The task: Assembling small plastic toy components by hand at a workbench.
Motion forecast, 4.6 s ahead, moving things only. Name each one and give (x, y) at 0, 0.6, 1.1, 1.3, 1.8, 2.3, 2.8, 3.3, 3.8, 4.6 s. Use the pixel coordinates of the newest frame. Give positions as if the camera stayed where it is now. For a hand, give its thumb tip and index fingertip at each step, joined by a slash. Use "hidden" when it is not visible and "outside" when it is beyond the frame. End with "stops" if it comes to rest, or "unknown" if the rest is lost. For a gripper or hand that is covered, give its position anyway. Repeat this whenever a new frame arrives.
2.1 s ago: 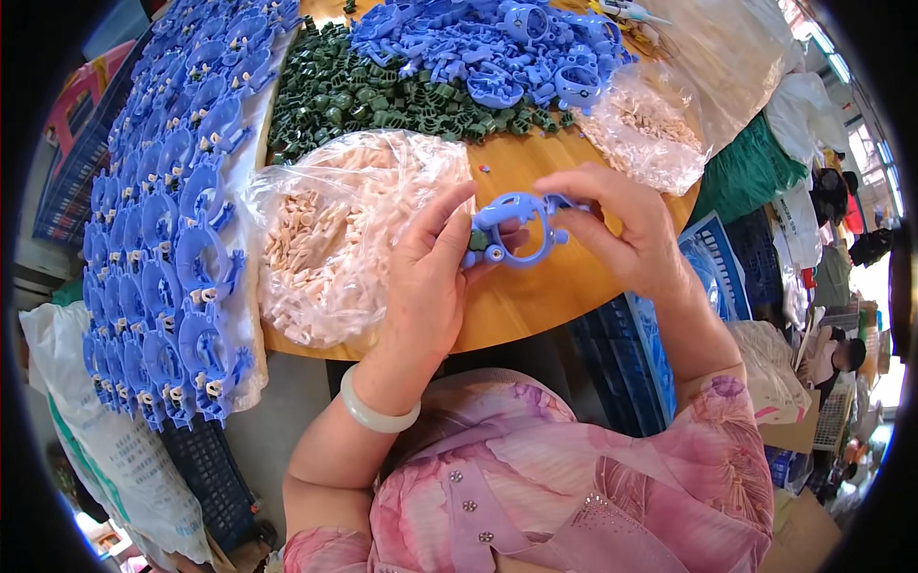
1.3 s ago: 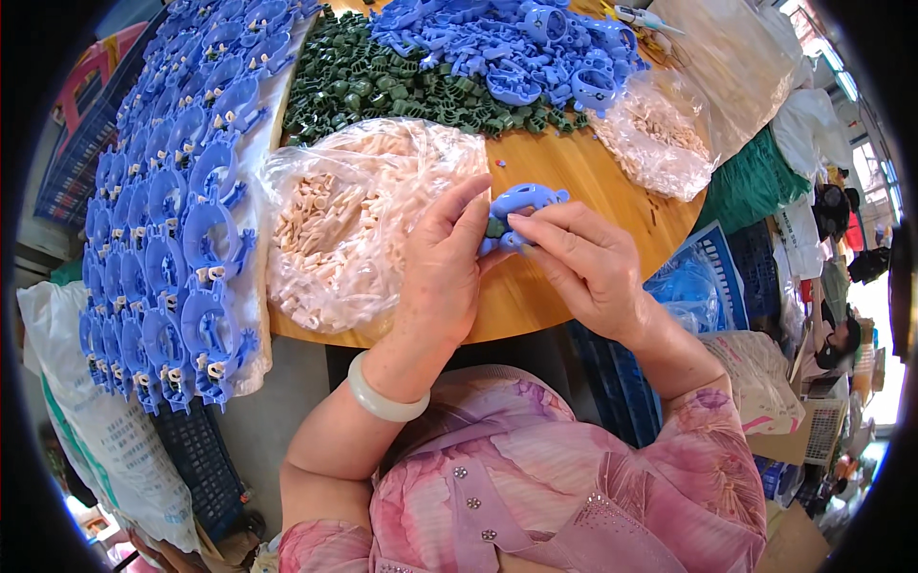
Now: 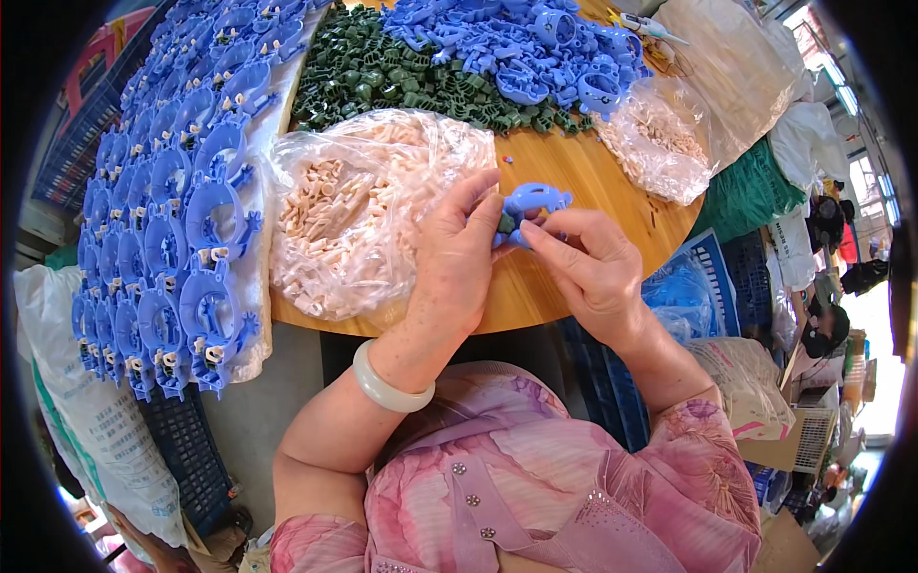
blue toy shell with fitted parts: (528, 206) (529, 210) (568, 222) (602, 226) (570, 184) (122, 45) (110, 120) (116, 116) (122, 111) (146, 69)
small blue toy arm: (522, 238) (542, 241) (564, 263) (597, 256) (562, 227) hidden hidden hidden hidden hidden
left hand: (493, 191)/(503, 175) (495, 194)/(508, 176) (537, 204)/(541, 173) (571, 224)/(570, 188) (529, 203)/(519, 154) (109, 64)/(101, 60) (100, 134)/(92, 127) (109, 131)/(99, 122) (116, 123)/(102, 117) (137, 76)/(128, 71)
right hand: (544, 249)/(527, 228) (575, 240)/(577, 209) (585, 241)/(592, 182) (608, 238)/(643, 199) (604, 214)/(626, 165) (577, 194)/(570, 170) (582, 179)/(578, 172) (582, 179)/(576, 172) (580, 178)/(577, 173) (585, 186)/(581, 181)

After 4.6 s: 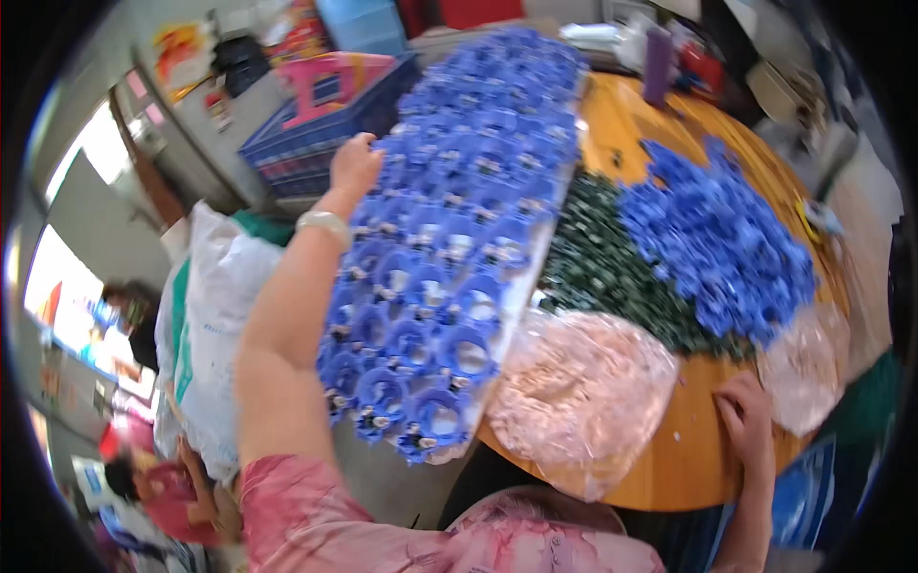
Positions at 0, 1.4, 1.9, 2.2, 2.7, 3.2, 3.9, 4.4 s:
blue eared toy shell: hidden (702, 263) (739, 278) (715, 269) (780, 300) (777, 309) (653, 426) (648, 425)
blue ring-shaped toy shell: hidden (687, 313) (705, 361) (706, 304) stops
left hand: (381, 151)/(371, 139) (716, 235)/(710, 247) (749, 249)/(743, 256) (720, 221)/(714, 235) (777, 265)/(760, 267) (787, 310)/(781, 299) (642, 436)/(657, 404) (633, 433)/(651, 402)
right hand: (725, 399)/(722, 395) (730, 381)/(743, 353) (716, 364)/(724, 342) (763, 310)/(777, 286) (773, 352)/(777, 331) (771, 376)/(790, 349) (717, 386)/(714, 380) (725, 405)/(723, 390)

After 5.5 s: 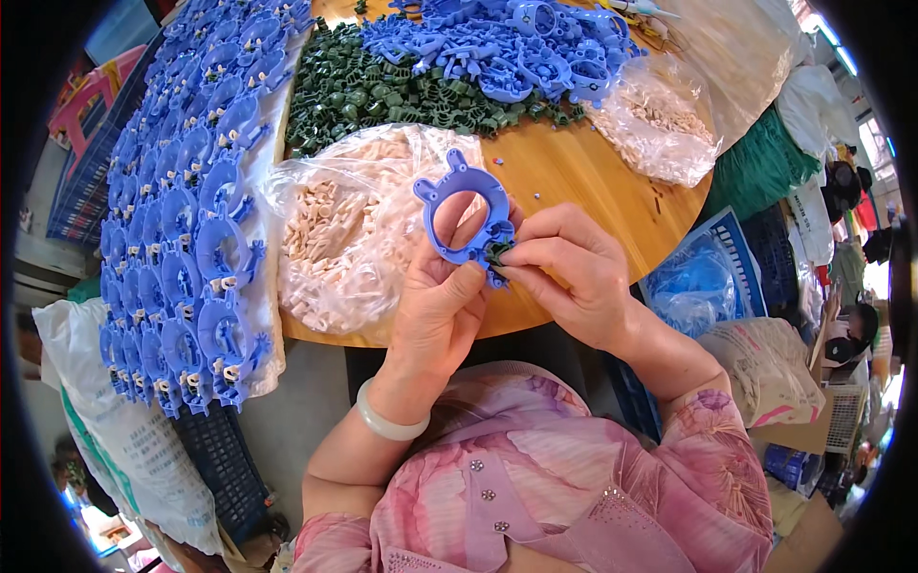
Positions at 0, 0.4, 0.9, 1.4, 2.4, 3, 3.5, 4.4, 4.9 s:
blue eared toy shell: (470, 222) (473, 220) (486, 214) (508, 250) (500, 222) (492, 223) (473, 227) (475, 238) (468, 246)
dark green plastic insert: (498, 254) (495, 258) (508, 254) (513, 254) (515, 251) (507, 253) (494, 272) hidden hidden
small pale pink peg: hidden hidden hidden hidden (328, 188) (348, 192) (471, 257) (489, 286) (486, 287)
left hand: (483, 262)/(468, 191) (474, 259)/(471, 196) (476, 233)/(486, 197) (492, 239)/(500, 203) (494, 238)/(499, 193) (475, 237)/(494, 193) (457, 260)/(485, 197) (484, 294)/(485, 208) (495, 311)/(456, 208)
right hand: (509, 270)/(515, 258) (509, 280)/(506, 264) (499, 245)/(490, 229) (345, 229)/(321, 216) (347, 186)/(330, 182) (367, 187)/(353, 181) (511, 249)/(502, 249) (512, 298)/(511, 285) (514, 294)/(521, 278)

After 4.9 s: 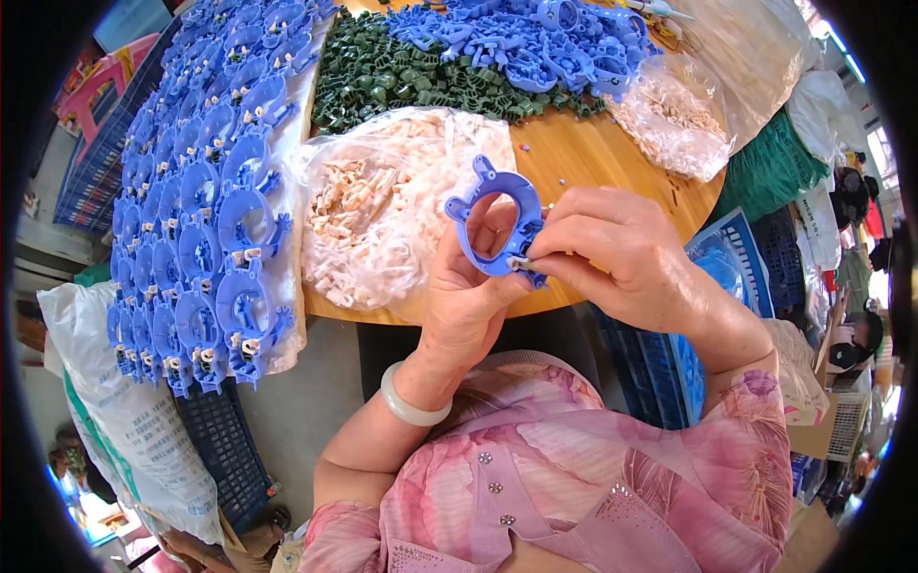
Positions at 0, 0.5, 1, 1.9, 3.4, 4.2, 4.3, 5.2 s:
dark green plastic insert: hidden hidden hidden (528, 274) (530, 248) (531, 250) (531, 251) hidden
small pale pink peg: hidden hidden hidden hidden (576, 212) (532, 233) stops
left hand: (525, 287)/(486, 187) (533, 295)/(487, 197) (533, 292)/(494, 192) (509, 288)/(504, 195) (520, 274)/(494, 182) (531, 282)/(493, 197) stops
right hand: (545, 270)/(552, 254) (541, 270)/(549, 261) (541, 266)/(547, 259) (673, 107)/(671, 101) (590, 217)/(583, 179) (560, 256)/(534, 211) (561, 258)/(533, 212) (553, 262)/(524, 200)

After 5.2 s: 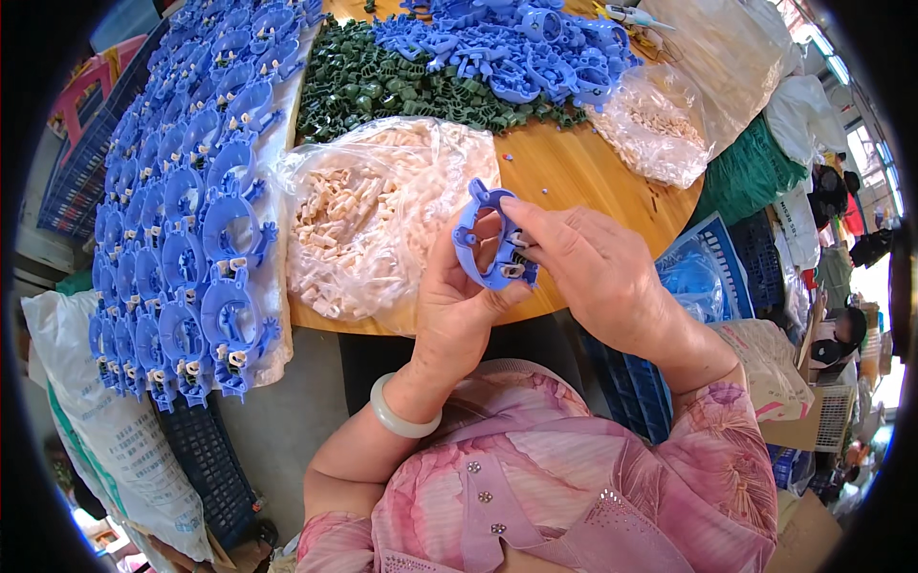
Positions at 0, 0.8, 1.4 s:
blue eared toy shell: (489, 239) (493, 240) (549, 227)
small pale pink peg: (512, 271) (513, 273) (535, 252)
small pale pink peg: (518, 241) (520, 245) (570, 247)
left hand: (526, 290)/(482, 201) (524, 293)/(483, 206) (530, 253)/(512, 195)
right hand: (541, 270)/(514, 209) (545, 256)/(538, 243) (549, 171)/(536, 161)

